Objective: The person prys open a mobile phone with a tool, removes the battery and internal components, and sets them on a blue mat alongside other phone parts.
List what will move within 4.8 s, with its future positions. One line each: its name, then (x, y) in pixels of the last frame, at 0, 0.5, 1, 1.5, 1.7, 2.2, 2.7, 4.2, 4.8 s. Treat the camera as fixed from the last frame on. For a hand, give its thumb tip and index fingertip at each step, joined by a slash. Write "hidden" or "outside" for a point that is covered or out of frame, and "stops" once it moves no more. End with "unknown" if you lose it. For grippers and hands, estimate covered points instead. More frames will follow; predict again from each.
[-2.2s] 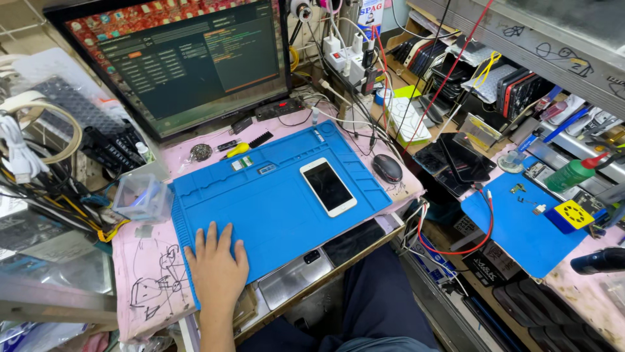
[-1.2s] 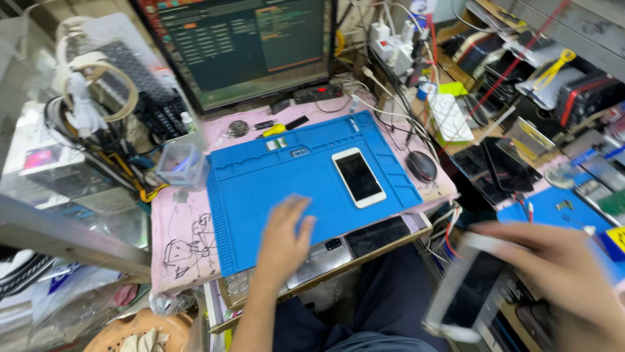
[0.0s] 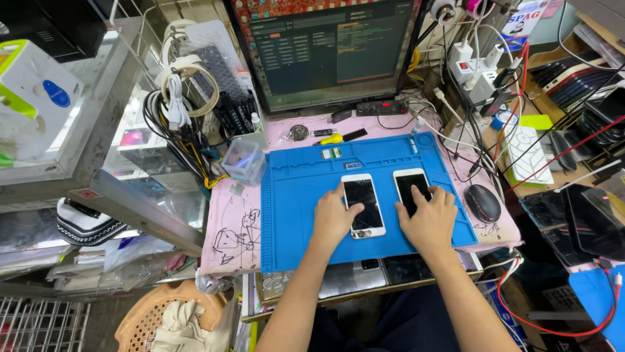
white phone body with battery: (363, 205) (363, 207) (363, 207) (363, 207) (363, 207) (363, 207) (362, 205) (382, 209) (382, 209)
cracked white phone screen with metal backing: (363, 205) (363, 207) (363, 207) (363, 207) (363, 207) (363, 207) (362, 205) (382, 209) (382, 209)
left hand: (362, 207)/(342, 179) (349, 214)/(348, 183) (354, 221)/(355, 202) (353, 220)/(349, 201) (340, 217)/(334, 196) (319, 226)/(306, 200) stops
right hand: (398, 206)/(415, 187) (365, 225)/(369, 190) (367, 227)/(368, 200) (359, 233)/(369, 198) (390, 211)/(401, 185) (406, 209)/(424, 187) (347, 223)/(374, 194) (423, 213)/(425, 206) (409, 206)/(406, 193)

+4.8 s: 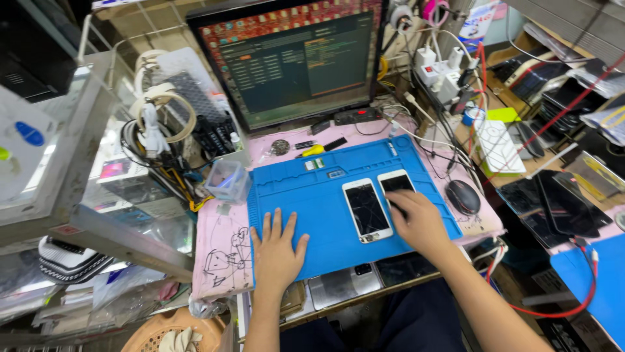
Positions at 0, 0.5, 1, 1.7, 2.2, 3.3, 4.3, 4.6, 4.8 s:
white phone body with battery: (367, 210) (367, 210) (367, 210) (371, 216) (360, 223) (354, 211) stops
cracked white phone screen with metal backing: (367, 210) (367, 210) (367, 210) (371, 216) (358, 221) (354, 211) stops
yellow-handled pry tool: (312, 151) (307, 153) (404, 235) (416, 245) (397, 247) (401, 229) (396, 241) stops
left hand: (306, 237)/(293, 213) (306, 237)/(291, 214) (309, 246)/(295, 221) (369, 208)/(353, 181) (347, 201)/(355, 202) (349, 205)/(329, 187) (346, 205)/(322, 187) stops
right hand: (392, 208)/(388, 196) (322, 155)/(315, 151) (413, 231)/(404, 235) (410, 251)/(411, 230) (362, 263)/(387, 211) (391, 230)/(398, 210) (387, 238)/(382, 232) stops

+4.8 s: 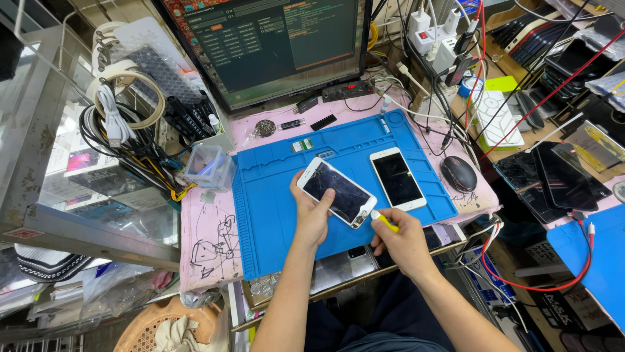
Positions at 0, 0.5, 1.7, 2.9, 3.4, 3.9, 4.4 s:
white phone body with battery: (337, 193) (336, 192) (340, 189) (345, 189) (346, 188) (352, 190) (351, 195)
cracked white phone screen with metal backing: (337, 193) (336, 192) (338, 188) (343, 188) (345, 187) (352, 190) (350, 193)
left hand: (332, 190)/(306, 171) (333, 191)/(303, 169) (362, 192)/(310, 161) (368, 190)/(313, 156) (371, 192)/(317, 155) (355, 184)/(328, 153) (367, 190)/(334, 156)
right hand: (374, 220)/(370, 216) (373, 228)/(371, 219) (370, 227)/(372, 215) (377, 222)/(375, 213) (376, 214)/(375, 207) (378, 209)/(380, 202) (373, 208)/(373, 201)

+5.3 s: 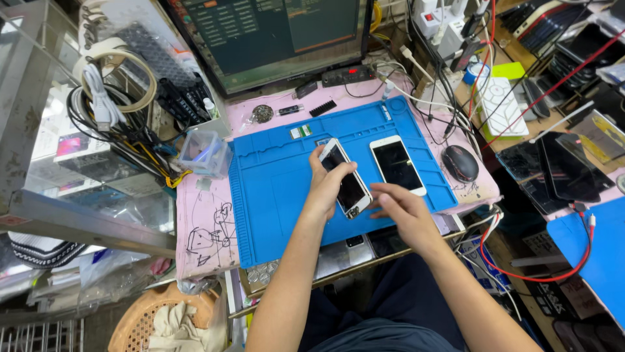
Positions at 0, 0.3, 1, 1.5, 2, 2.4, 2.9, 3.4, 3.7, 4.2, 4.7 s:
white phone body with battery: (346, 179) (350, 182) (350, 188) (351, 186) (351, 186) (353, 185) (357, 191) (363, 204) (355, 202) (353, 206) (348, 211)
cracked white phone screen with metal backing: (346, 179) (349, 182) (348, 188) (348, 186) (347, 186) (351, 184) (355, 188) (351, 173) (339, 157) (327, 153) (346, 177)
left hand: (350, 167)/(323, 149) (356, 168)/(329, 148) (360, 179)/(334, 153) (361, 181)/(339, 146) (360, 181)/(342, 147) (365, 176)/(338, 148) (335, 205)/(348, 186) (329, 183)/(338, 166) (321, 169)/(321, 158) (322, 169)/(321, 158) (325, 180)/(336, 166)
right hand: (381, 197)/(369, 188) (377, 192)/(351, 195) (370, 200)/(348, 201) (367, 203)/(347, 203) (364, 205)/(346, 202) (373, 199)/(349, 196) (382, 199)/(348, 198) (390, 202)/(351, 202) (386, 208)/(348, 208) (378, 213)/(346, 210) (370, 216)/(352, 212)

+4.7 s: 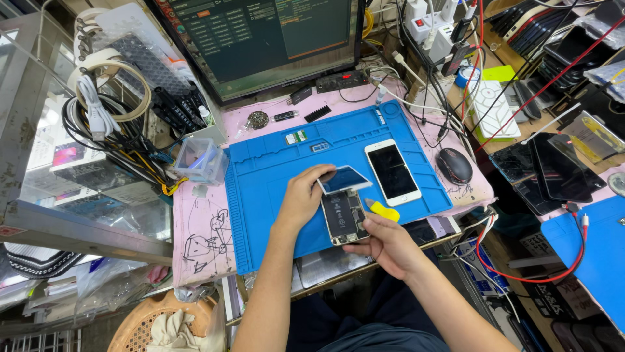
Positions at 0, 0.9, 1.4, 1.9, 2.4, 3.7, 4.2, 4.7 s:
white phone body with battery: (345, 212) (349, 203) (357, 196) (361, 194) (346, 197) (333, 199) stops
cracked white phone screen with metal backing: (343, 179) (252, 201) (255, 212) stops
yellow-handled pry tool: (384, 211) (384, 211) hidden hidden hidden (373, 207) (372, 205) (368, 224)
left hand: (322, 181)/(333, 168) (253, 218)/(240, 205) (268, 224)/(256, 215) (321, 235)/(320, 234) (327, 245)/(321, 248) (363, 327)/(356, 322) (361, 324)/(352, 320) (371, 317)/(364, 282)
right hand: (367, 217)/(349, 213) (371, 220)/(359, 211) (377, 214)/(365, 204) (380, 211)/(367, 202) (364, 213)/(354, 203) (374, 214)/(371, 200) (375, 207)/(370, 196) (369, 217)/(365, 196)

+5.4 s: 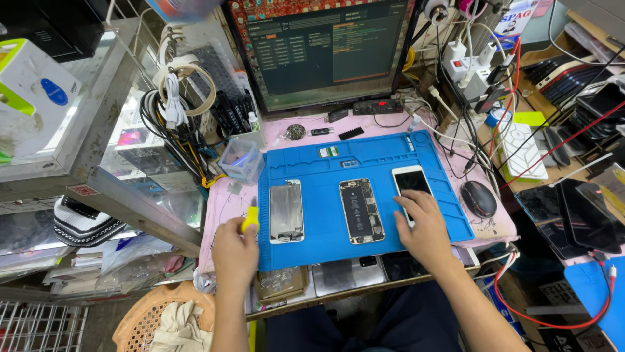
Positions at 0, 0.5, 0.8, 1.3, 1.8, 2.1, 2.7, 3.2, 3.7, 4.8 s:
yellow-handled pry tool: (251, 219) (244, 222) (244, 222) (244, 222) (244, 222) (244, 222) (244, 222) (244, 222) (244, 222) (395, 199)
left hand: (251, 225)/(242, 221) (301, 212)/(295, 193) (294, 209)/(283, 190) (309, 224)/(275, 202) (309, 221)/(286, 205) (339, 218)/(336, 205) (367, 237)/(353, 206) (356, 230)/(349, 209) (288, 217)/(288, 202) (330, 186)/(329, 181)

